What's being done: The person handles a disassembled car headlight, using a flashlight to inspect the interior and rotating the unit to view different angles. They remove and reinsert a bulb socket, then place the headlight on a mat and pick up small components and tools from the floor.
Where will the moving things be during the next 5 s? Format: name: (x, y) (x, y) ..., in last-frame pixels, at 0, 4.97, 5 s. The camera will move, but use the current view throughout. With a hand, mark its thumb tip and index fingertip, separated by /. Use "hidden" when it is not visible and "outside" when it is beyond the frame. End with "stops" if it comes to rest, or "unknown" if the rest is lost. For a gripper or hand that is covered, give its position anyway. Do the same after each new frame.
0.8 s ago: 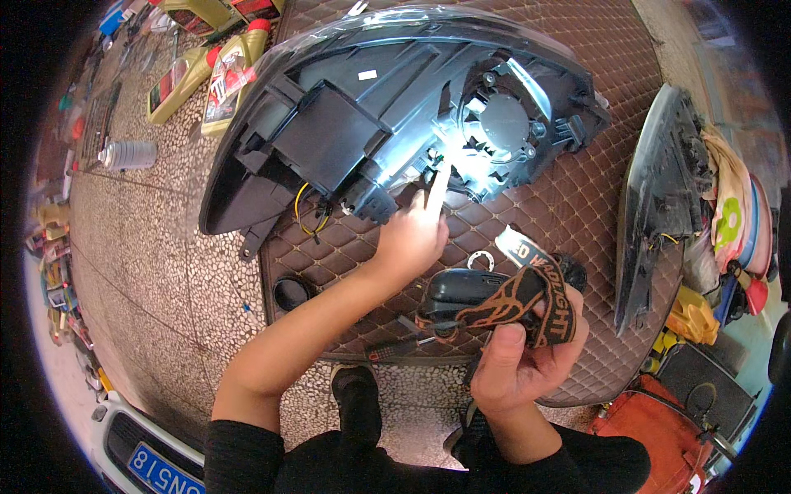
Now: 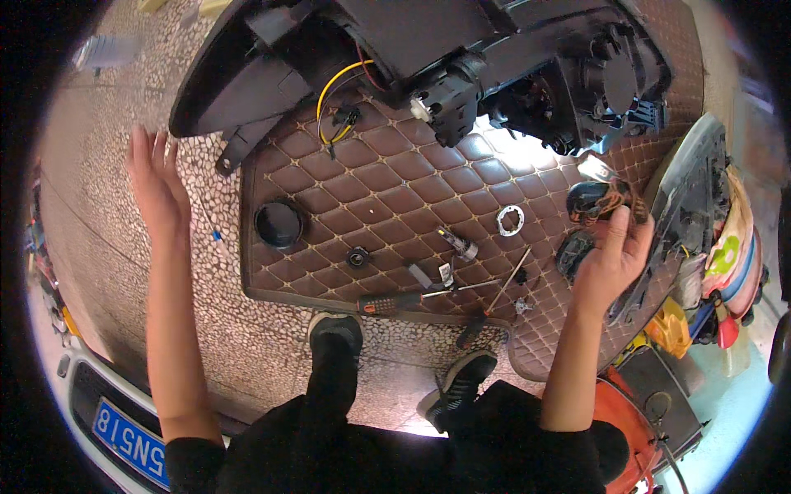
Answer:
headlamp flashlight with orange-black strap: (602, 201) (544, 147) (541, 146)
right hand: (629, 210)/(627, 197) (580, 127)/(572, 121) (575, 126)/(569, 121)

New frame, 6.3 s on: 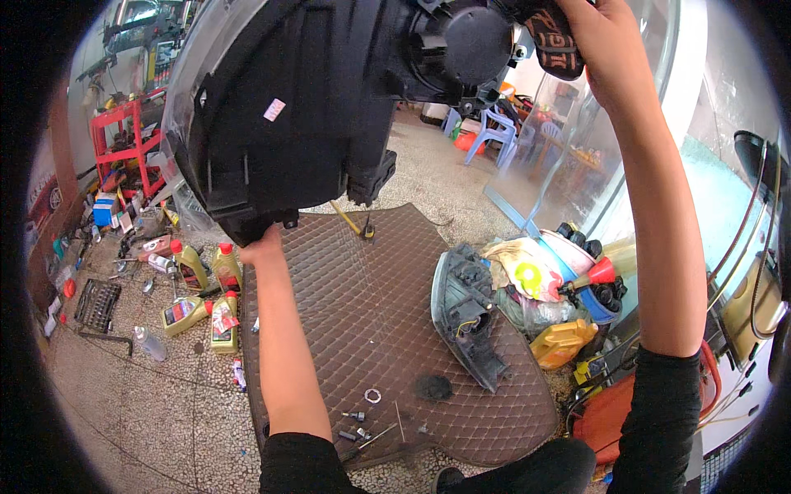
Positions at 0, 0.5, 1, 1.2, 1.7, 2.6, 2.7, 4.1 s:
black car headlight with plastic-wrapped lens: (328, 93) (346, 116) (365, 164) (346, 212) (333, 224) (371, 174) (371, 177) (446, 291)
headlamp flashlight with orange-black strap: (554, 43) (556, 157) (366, 335) (345, 376) (388, 366) (502, 238) (500, 240) hidden
left hand: (231, 231)/(232, 206) (146, 226)/(152, 198) unknown
right hand: outside (574, 115)/(567, 117) (375, 312)/(366, 313) (353, 353)/(342, 354) (395, 343)/(386, 343) (517, 203)/(516, 207) (509, 211)/(507, 213) unknown

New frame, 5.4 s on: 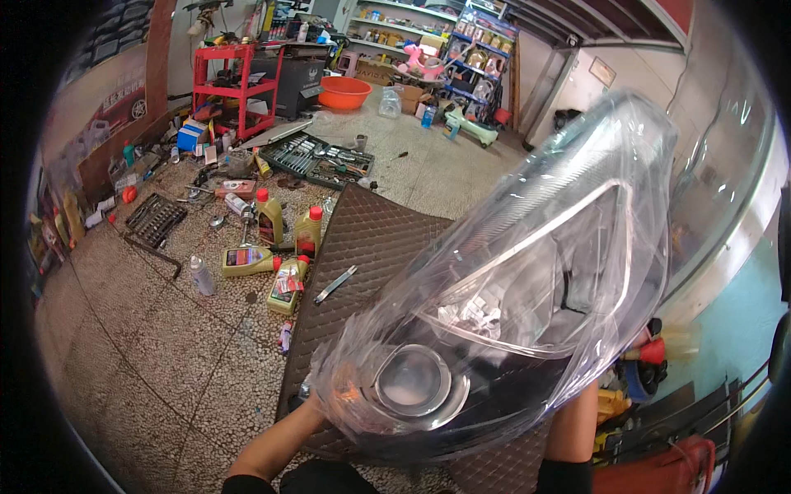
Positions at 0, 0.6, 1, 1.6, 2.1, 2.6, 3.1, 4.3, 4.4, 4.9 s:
black car headlight with plastic-wrapped lens: (513, 296) (408, 300) (380, 321) (374, 348) (364, 352) (362, 356) (363, 357) (360, 364) (357, 368) (342, 380)
headlamp flashlight with orange-black strap: hidden (500, 316) (465, 325) (461, 344) (478, 378) (473, 396) (462, 402) (449, 385) (442, 383) (429, 380)
left hand: (372, 355)/(381, 348) (264, 354)/(275, 351) (253, 380)/(259, 379) (261, 393)/(267, 393) (257, 387)/(263, 387) (258, 387)/(265, 387) (262, 387)/(269, 388) (258, 389)/(264, 390) (256, 390)/(262, 391) (245, 391)/(253, 394)

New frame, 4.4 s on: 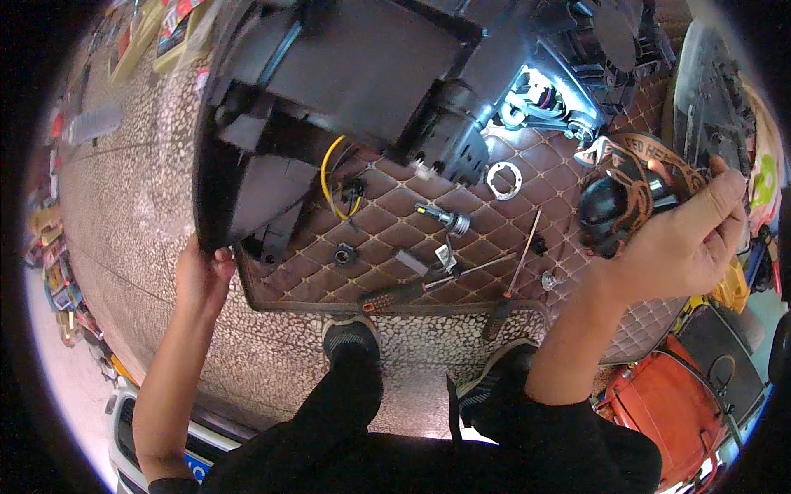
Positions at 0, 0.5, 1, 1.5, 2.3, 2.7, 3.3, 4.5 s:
black car headlight with plastic-wrapped lens: (389, 86) (369, 112) (371, 116) (358, 92) (397, 89) (399, 98) (342, 94) (405, 97)
headlamp flashlight with orange-black strap: (627, 201) (591, 159) (557, 148) (589, 156) (574, 167) (570, 176) (574, 187) (584, 174)
left hand: (205, 230)/(213, 225) (192, 242)/(204, 238) (191, 236)/(203, 234) (182, 232)/(195, 227) (193, 242)/(205, 238) (196, 244)/(209, 241) (184, 246)/(196, 238) (198, 242)/(211, 237)
right hand: (741, 177)/(712, 157) (712, 137)/(680, 125) (701, 128)/(669, 115) (721, 156)/(693, 134) (695, 171)/(664, 151) (684, 180)/(657, 160) (682, 184)/(651, 163) (607, 146)/(610, 150)

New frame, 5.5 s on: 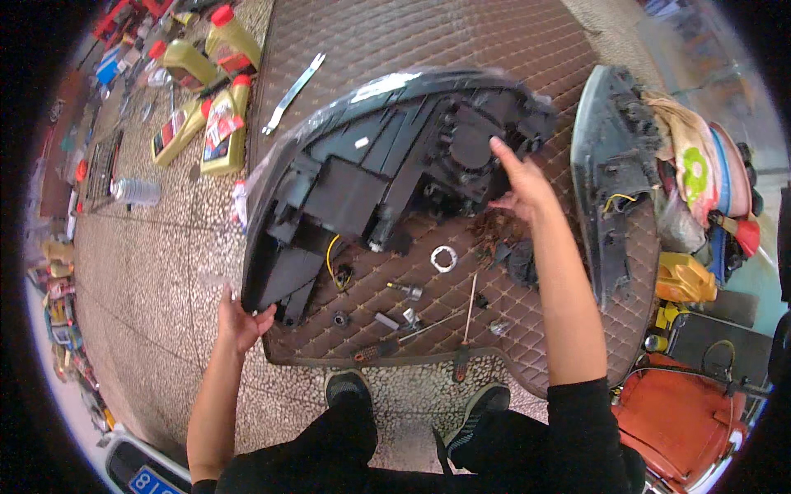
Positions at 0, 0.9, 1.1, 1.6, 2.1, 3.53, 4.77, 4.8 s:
black car headlight with plastic-wrapped lens: (389, 167) (381, 167) (387, 175) (366, 152) (276, 161) (364, 215) (362, 200) (362, 198)
left hand: (226, 286)/(258, 287) (234, 266)/(265, 273) (242, 260)/(269, 271) (208, 243)/(230, 263) (48, 272)/(64, 262) (181, 280)/(194, 269) (194, 264)/(204, 258) (194, 262)/(205, 257)
right hand: (495, 140)/(505, 150) (501, 119)/(518, 128) (510, 127)/(528, 137) (523, 123)/(535, 136) (452, 131)/(432, 117) (465, 158)/(447, 152) (479, 138)/(463, 132) (478, 138)/(463, 132)

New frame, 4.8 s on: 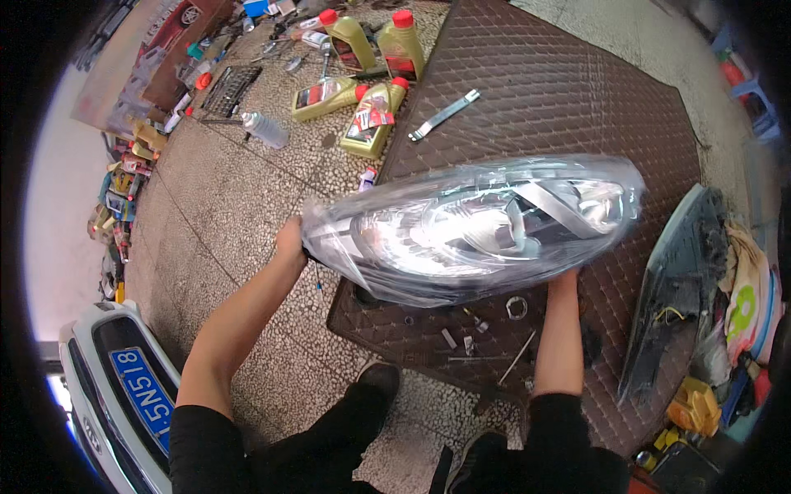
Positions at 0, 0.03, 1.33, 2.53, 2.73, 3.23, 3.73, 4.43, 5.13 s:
black car headlight with plastic-wrapped lens: (470, 231) (470, 229) (618, 97) (501, 155) (486, 163) (469, 181) (460, 186) (459, 189) (447, 187)
left hand: (295, 215)/(306, 215) (296, 214)/(307, 214) (412, 196)/(428, 207) (348, 228)/(354, 247) (339, 228)/(340, 251) (336, 231)/(342, 251) (332, 225)/(338, 243) (329, 223)/(338, 241) (321, 201)/(325, 220)

